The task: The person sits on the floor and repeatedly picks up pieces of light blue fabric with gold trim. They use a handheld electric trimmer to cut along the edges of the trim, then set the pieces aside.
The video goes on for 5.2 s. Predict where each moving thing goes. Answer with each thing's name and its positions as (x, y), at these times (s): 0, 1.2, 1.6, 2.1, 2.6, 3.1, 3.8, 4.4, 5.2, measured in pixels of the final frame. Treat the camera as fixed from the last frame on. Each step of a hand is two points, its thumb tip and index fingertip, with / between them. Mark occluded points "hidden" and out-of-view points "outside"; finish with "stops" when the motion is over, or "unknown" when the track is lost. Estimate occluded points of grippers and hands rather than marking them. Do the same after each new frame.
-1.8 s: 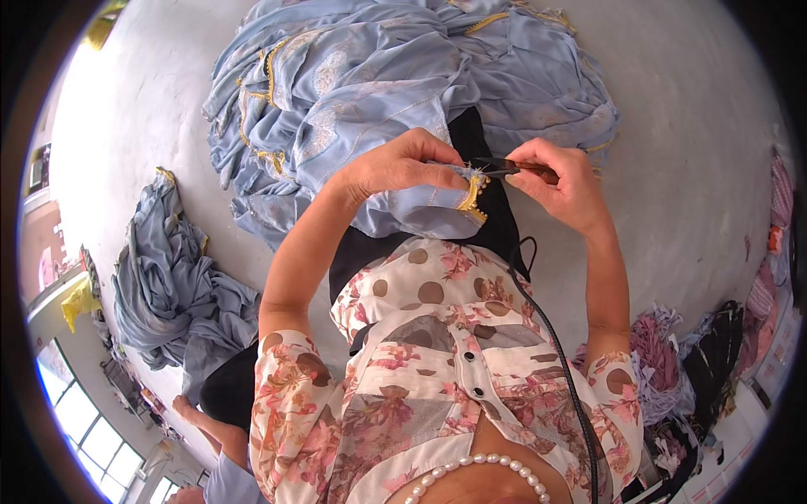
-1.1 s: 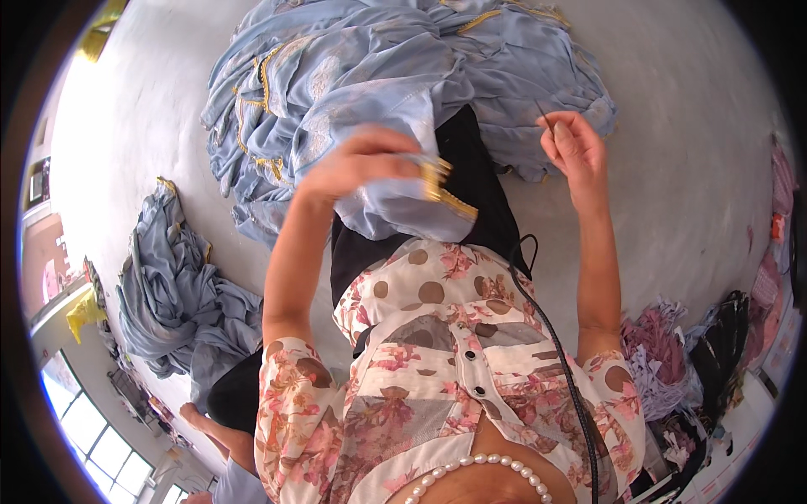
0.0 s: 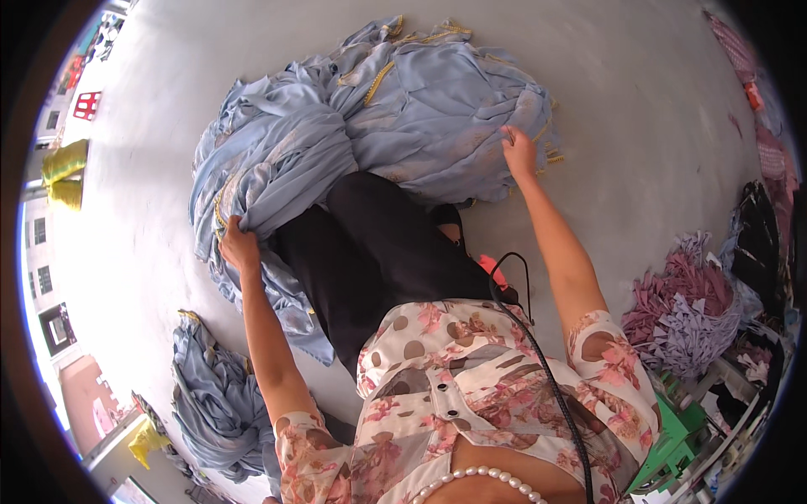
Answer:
small dark thread snips: (509, 139) (389, 156) (340, 304) (371, 115) (358, 83) (391, 62) (415, 63) (342, 251) (310, 243)
light blue garment with gold trim: (441, 157) (336, 265) (316, 267) (301, 229) (319, 207) (312, 221) (333, 220) (303, 239) (286, 255)
left hand: (244, 236)/(240, 220) (274, 310)/(282, 287) (296, 303)/(300, 278) (293, 280)/(300, 277) (301, 269)/(278, 264) (298, 266)/(305, 258) (339, 296)/(345, 288) (297, 275)/(310, 268) (281, 254)/(289, 250)
right hand: (502, 137)/(503, 130) (367, 175)/(368, 179) (340, 320)/(313, 283) (355, 136)/(364, 133) (349, 100)/(357, 102) (376, 75)/(380, 77) (404, 74)/(407, 74) (343, 250)/(326, 242) (303, 250)/(299, 244)

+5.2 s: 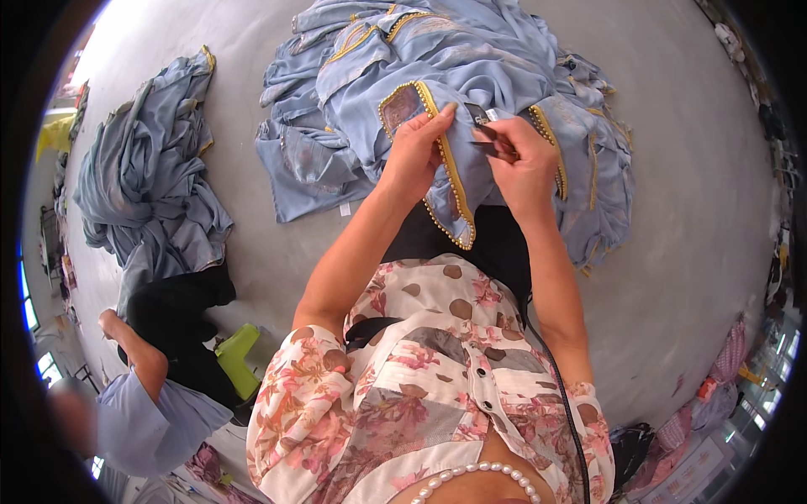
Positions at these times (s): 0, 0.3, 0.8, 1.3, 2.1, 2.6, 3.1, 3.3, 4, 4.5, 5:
small dark thread snips: (497, 144) (537, 131) (508, 151) (504, 151) (506, 149) (508, 149) (508, 149) (509, 149) (534, 162) (527, 154) (543, 151)
left hand: (444, 112)/(453, 119) (440, 111)/(450, 114) (446, 110)/(457, 113) (444, 116)/(457, 111) (448, 113)/(460, 113) (449, 110)/(460, 114) (453, 111)/(463, 115) (458, 112)/(467, 113) (468, 119)/(475, 115) (477, 121)/(484, 116) (474, 123)/(483, 119)
right hand: (481, 138)/(488, 133) (506, 125)/(508, 130) (501, 158)/(518, 145) (500, 158)/(513, 145) (500, 156)/(520, 145) (499, 158)/(520, 146) (501, 156)/(521, 145) (502, 156)/(523, 146) (522, 162)/(542, 154) (517, 160)/(536, 152) (518, 158)/(537, 148)

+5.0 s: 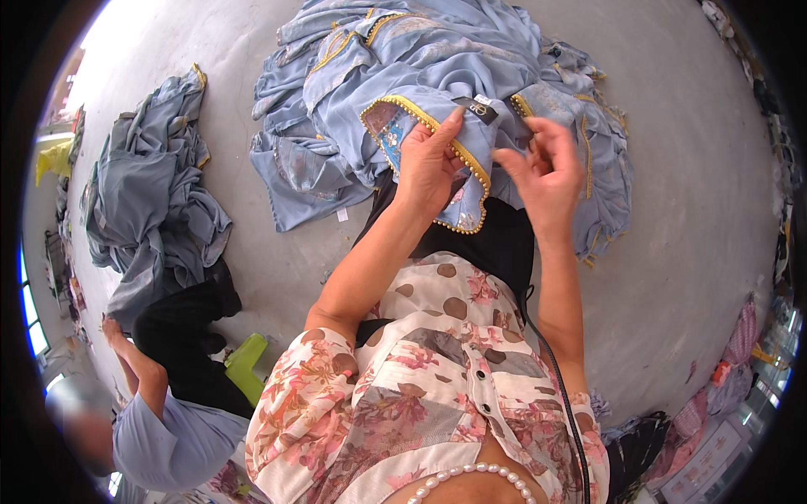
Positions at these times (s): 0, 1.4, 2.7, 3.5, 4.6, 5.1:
small dark thread snips: (526, 139) (543, 149) (515, 217) (575, 205) (562, 191) (594, 189)
light blue garment with gold trim: (444, 116) (455, 138) (457, 153) (464, 139) (451, 144) (457, 150)
left hand: (455, 117)/(464, 113) (404, 222)/(419, 189) (432, 198)/(431, 173) (493, 167)/(498, 166) (488, 119)/(504, 129) (200, 75)/(218, 63)
right hand: (501, 148)/(520, 137) (538, 135)/(551, 130) (502, 216)/(510, 206) (558, 195)/(570, 188) (539, 184)/(559, 172) (586, 177)/(593, 178)

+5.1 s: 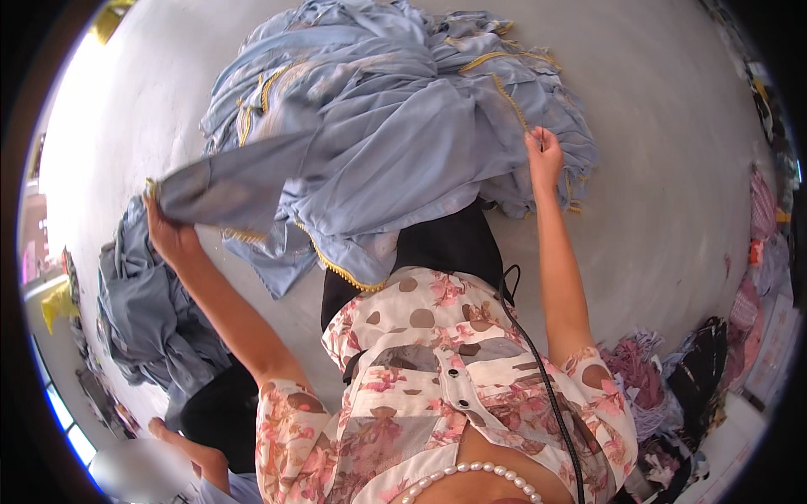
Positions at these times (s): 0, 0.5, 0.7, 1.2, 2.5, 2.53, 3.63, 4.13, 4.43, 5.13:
small dark thread snips: (541, 141) (534, 128) (437, 177) (404, 241) (496, 156) (495, 159) (514, 161) (506, 164) (489, 174) (498, 176)
light blue garment with gold trim: (378, 170) (406, 155) (394, 153) (390, 168) (378, 163) (377, 163) (389, 168) (390, 162) (393, 159) (394, 156)
left hand: (147, 200)/(156, 183) (322, 141)/(322, 130) (433, 144)/(418, 115) (417, 170)/(412, 143) (420, 166)/(423, 164) (418, 164)/(422, 162) (421, 176)/(439, 171) (441, 179)/(437, 170) (442, 186)/(439, 177) (422, 168)/(425, 164)
right hand: (527, 134)/(536, 130) (520, 124)/(526, 119) (444, 197)/(441, 179) (410, 237)/(399, 228) (484, 157)/(493, 146) (479, 162)/(489, 150) (488, 156)/(482, 164) (487, 167)/(500, 151) (475, 177)/(485, 168) (482, 176)/(489, 171)

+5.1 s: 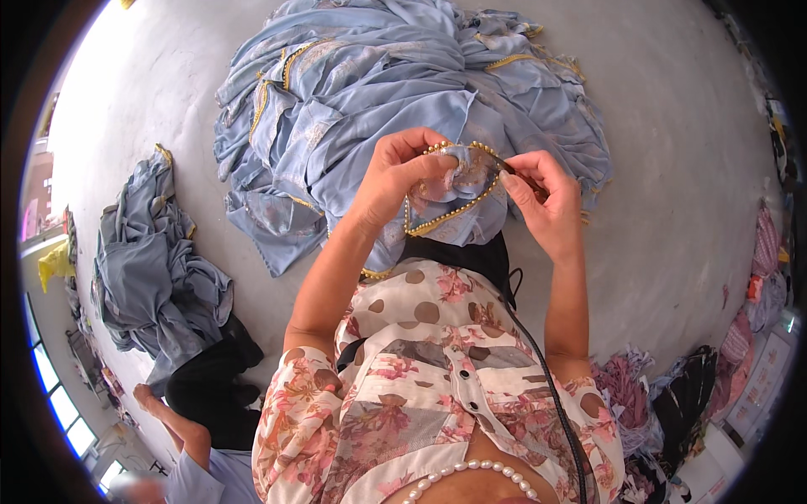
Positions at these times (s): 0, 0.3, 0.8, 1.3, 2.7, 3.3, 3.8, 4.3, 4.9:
small dark thread snips: (520, 176) (498, 182) (498, 175) (496, 171) (495, 193) (506, 196) (546, 174) (543, 188) (540, 199)
light blue garment with gold trim: (416, 145) (414, 144) (416, 145) (416, 145) (415, 161) (421, 158) (421, 156) (362, 154) (390, 72)
left hand: (444, 160)/(447, 157) (437, 153)/(444, 148) (445, 163)/(450, 158) (449, 161)/(451, 159) (455, 180)/(463, 189) (459, 177)/(474, 185) (442, 168)/(454, 173) (174, 143)/(178, 132) (330, 80)/(346, 61)
right hand: (504, 175)/(511, 170) (486, 186)/(497, 174) (483, 178)/(497, 162) (481, 173)/(496, 161) (475, 186)/(481, 182) (493, 198)/(507, 189) (548, 176)/(541, 175) (546, 185)/(544, 182) (540, 191)/(533, 195)

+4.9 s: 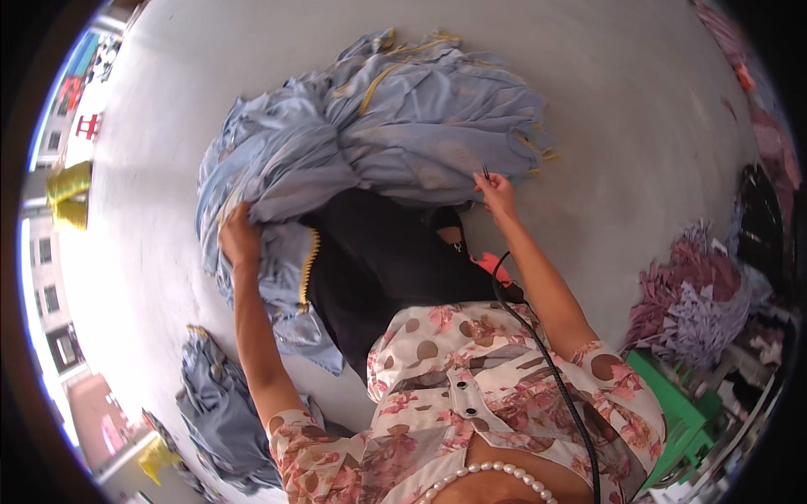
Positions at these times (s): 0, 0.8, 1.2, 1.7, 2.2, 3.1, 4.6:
small dark thread snips: (487, 179) (521, 148) (305, 202) (376, 268) (379, 269) (309, 201) (319, 237)
light blue garment with gold trim: (429, 161) (441, 155) (382, 178) (333, 237) (322, 244) (304, 260) (303, 247)
left hand: (257, 223)/(255, 202) (306, 236)/(288, 208) (352, 254)/(350, 230) (310, 290)/(314, 278) (305, 287)/(290, 286) (347, 282)/(335, 255) (309, 263)/(320, 245)
right hand: (480, 173)/(480, 179) (505, 150)/(508, 153) (297, 214)/(298, 215) (357, 289)/(348, 262) (369, 280)/(371, 272) (299, 235)/(313, 222) (323, 244)/(317, 223)

